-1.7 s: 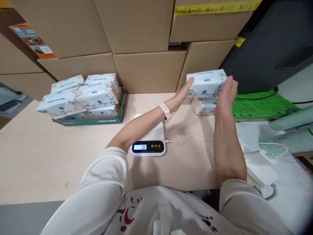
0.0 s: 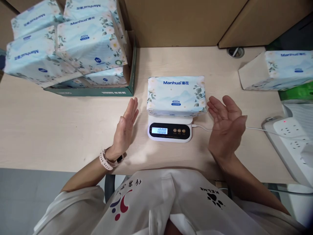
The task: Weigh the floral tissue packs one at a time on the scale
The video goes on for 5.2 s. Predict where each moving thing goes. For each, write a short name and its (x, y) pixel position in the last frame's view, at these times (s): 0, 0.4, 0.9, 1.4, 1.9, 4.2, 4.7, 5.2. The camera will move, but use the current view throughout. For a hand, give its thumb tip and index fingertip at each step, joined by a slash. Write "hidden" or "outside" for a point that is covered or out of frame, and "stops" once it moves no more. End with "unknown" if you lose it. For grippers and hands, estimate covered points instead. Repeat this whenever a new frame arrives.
blue floral tissue pack: (176, 95) (176, 95) (176, 95) (176, 95) (176, 95) hidden (32, 3) (32, 3)
blue floral tissue pack: (279, 70) (279, 70) (279, 70) (279, 70) (279, 70) (279, 70) (263, 70) (235, 66)
right hand: (239, 112)/(223, 99) (246, 115)/(224, 99) (249, 115)/(223, 99) (250, 115)/(222, 98) (254, 118)/(229, 96) (146, 94)/(129, 14) (283, 51)/(298, 58) (287, 35)/(255, 60)

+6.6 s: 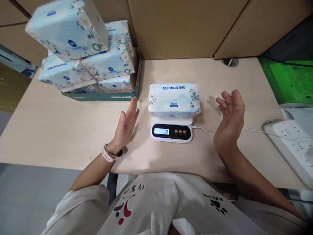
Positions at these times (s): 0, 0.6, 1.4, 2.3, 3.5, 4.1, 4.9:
blue floral tissue pack: (174, 100) (174, 100) (174, 100) (174, 100) (174, 100) (174, 100) (93, 111)
left hand: (122, 109)/(138, 95) (121, 105)/(137, 102) (121, 104)/(135, 105) (121, 104)/(135, 105) (121, 105)/(134, 106) (125, 111)/(140, 100) (70, 113)/(73, 112)
right hand: (240, 109)/(233, 90) (265, 108)/(253, 86) (279, 110)/(253, 86) (282, 112)/(239, 90) (268, 112)/(232, 92) (219, 112)/(213, 92) (97, 134)/(109, 101)

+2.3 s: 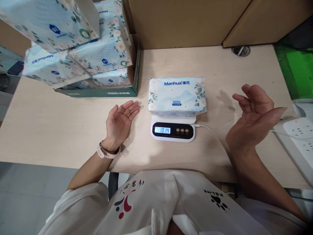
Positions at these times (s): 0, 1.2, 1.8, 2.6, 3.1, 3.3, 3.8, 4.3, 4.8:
blue floral tissue pack: (51, 20) (51, 20) (51, 20) (51, 20) (51, 20) (50, 11) (184, 82) (185, 85) (180, 92)
blue floral tissue pack: (177, 96) (177, 96) (177, 96) (87, 110) stops
left hand: (117, 102)/(133, 103) (118, 102)/(132, 103) (122, 111)/(138, 97) (61, 114)/(65, 112) outside outside (152, 75)/(163, 54) (153, 78)/(159, 60) (151, 81)/(167, 84)
right hand: (300, 113)/(251, 86) (284, 112)/(242, 88) (226, 111)/(219, 88) (91, 138)/(104, 99) outside outside (241, 90)/(221, 53) (236, 100)/(220, 68) (232, 100)/(215, 72)

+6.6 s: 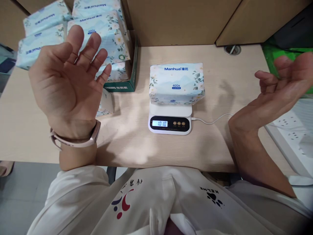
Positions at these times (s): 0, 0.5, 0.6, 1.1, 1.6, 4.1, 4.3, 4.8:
blue floral tissue pack: (106, 104) (106, 104) (106, 104) (106, 104) (106, 104) (106, 104) (106, 104) (91, 101)
left hand: (72, 48)/(87, 32) (83, 49)/(96, 38) (86, 51)/(98, 40) (88, 54)/(101, 42) (88, 47)/(121, 52) (243, 37)/(273, 23) (119, 44)/(123, 44) (101, 114)/(89, 78)
right hand: (294, 91)/(300, 58) (290, 93)/(300, 58) (290, 94)/(300, 58) (290, 94)/(295, 60) (271, 89)/(279, 56) (249, 84)/(267, 66) (250, 84)/(266, 64) (247, 95)/(246, 85)

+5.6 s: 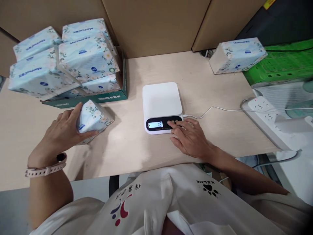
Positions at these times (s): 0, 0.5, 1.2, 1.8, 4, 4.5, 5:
blue floral tissue pack: (90, 120) (90, 123) (88, 123) (90, 124) (108, 151) (133, 78) (166, 82)
left hand: (100, 129)/(84, 100) (98, 129)/(82, 104) (94, 135)/(75, 104) (96, 135)/(77, 105) unknown
right hand: (170, 136)/(169, 134) (172, 133)/(169, 127) (176, 130)/(178, 131) (172, 133)/(171, 134) (141, 184)/(130, 141) (191, 121)/(170, 83) (205, 97)/(180, 82)

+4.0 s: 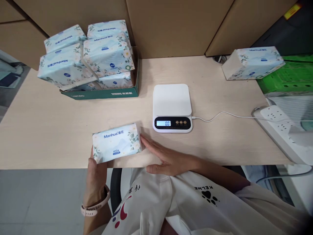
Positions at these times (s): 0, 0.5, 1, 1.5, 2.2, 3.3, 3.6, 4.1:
blue floral tissue pack: (117, 142) (155, 72) (181, 81) (175, 90) (175, 90) (175, 90) (175, 90) (180, 88)
right hand: (146, 177)/(138, 136) (206, 117)/(187, 80) (219, 98)/(194, 82) (213, 99)/(205, 82) (234, 94)/(222, 78) (213, 101)/(205, 85) (213, 100)/(204, 85) (203, 104)/(203, 83)

